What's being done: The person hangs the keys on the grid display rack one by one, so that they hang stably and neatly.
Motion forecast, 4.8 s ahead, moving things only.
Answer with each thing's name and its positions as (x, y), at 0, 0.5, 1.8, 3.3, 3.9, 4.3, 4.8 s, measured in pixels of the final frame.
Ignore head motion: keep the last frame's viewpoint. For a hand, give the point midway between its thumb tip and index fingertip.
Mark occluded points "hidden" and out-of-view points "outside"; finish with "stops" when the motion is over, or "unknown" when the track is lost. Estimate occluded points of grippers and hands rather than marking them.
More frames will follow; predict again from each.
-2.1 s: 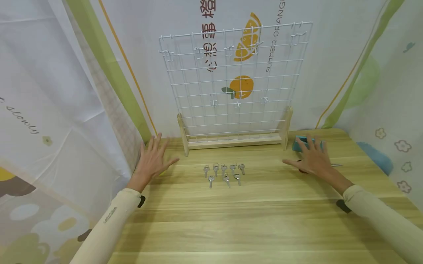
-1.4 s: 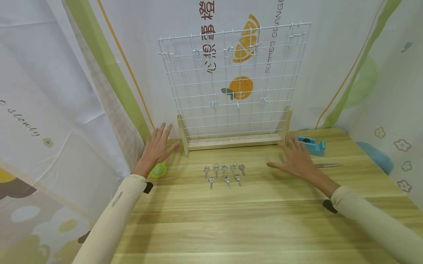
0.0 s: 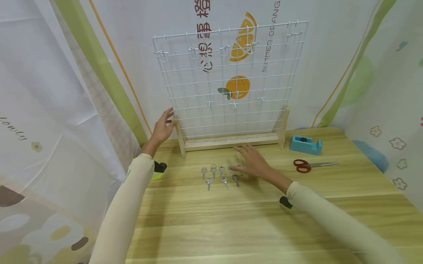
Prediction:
silver key with ring: (204, 172) (204, 172) (203, 172) (199, 159) (191, 133) (179, 111) (162, 80)
right hand: (232, 158) (220, 159) (203, 170) (196, 155) (187, 126) (176, 99) (157, 66)

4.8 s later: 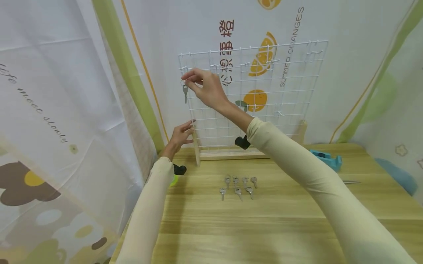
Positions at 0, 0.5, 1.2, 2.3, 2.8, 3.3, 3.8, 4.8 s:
silver key with ring: (185, 92) (182, 79) (188, 76) stops
right hand: (184, 80) (179, 67) (190, 77) (215, 120) (223, 139) (229, 155) (230, 165) (227, 177)

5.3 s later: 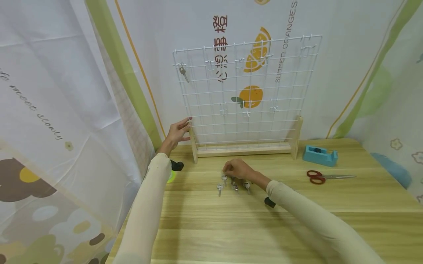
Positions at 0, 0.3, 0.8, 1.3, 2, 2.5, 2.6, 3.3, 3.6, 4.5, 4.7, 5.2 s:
silver key with ring: (225, 179) (226, 177) (226, 165) (221, 145) (215, 113) (213, 88) (212, 84) (210, 71) stops
right hand: (224, 174) (226, 171) (224, 159) (219, 139) (213, 103) (212, 76) (212, 71) (211, 59) (211, 62) (226, 87) (226, 95) (229, 113)

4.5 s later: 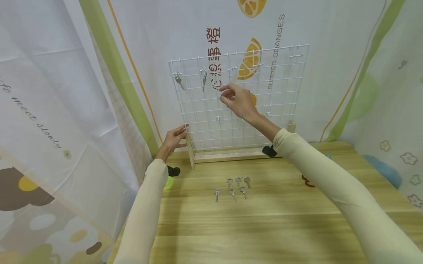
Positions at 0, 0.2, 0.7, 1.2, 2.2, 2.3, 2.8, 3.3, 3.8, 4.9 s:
silver key with ring: (229, 182) (229, 182) (229, 182) (229, 182) (229, 182) (229, 182) (229, 182) (229, 181) (228, 175) (228, 126)
right hand: (220, 93) (220, 101) (224, 118) (228, 139) (231, 170) (231, 171) (228, 176) (228, 176) (228, 168) (229, 119)

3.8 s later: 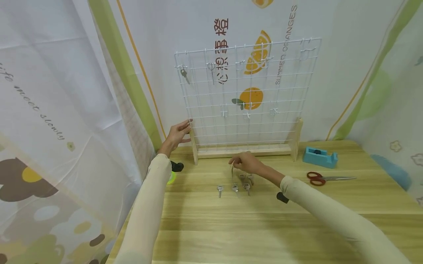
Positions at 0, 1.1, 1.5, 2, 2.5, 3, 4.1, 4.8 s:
silver key with ring: (232, 172) (234, 122) (234, 103) (239, 77) (242, 72) stops
right hand: (232, 165) (235, 116) (236, 93) (243, 65) (244, 61) (244, 62) (246, 106) (245, 142)

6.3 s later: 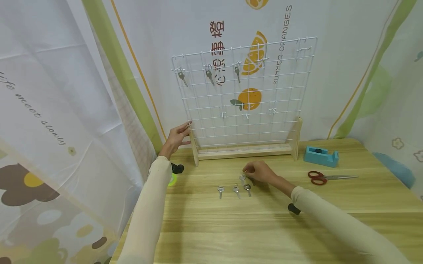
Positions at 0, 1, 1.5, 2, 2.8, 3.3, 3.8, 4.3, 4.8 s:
silver key with ring: (243, 178) (253, 160) (258, 132) (260, 106) (268, 70) (265, 69) stops
right hand: (245, 174) (254, 152) (260, 125) (262, 98) (272, 55) (269, 57) (273, 60) (277, 89) (274, 118)

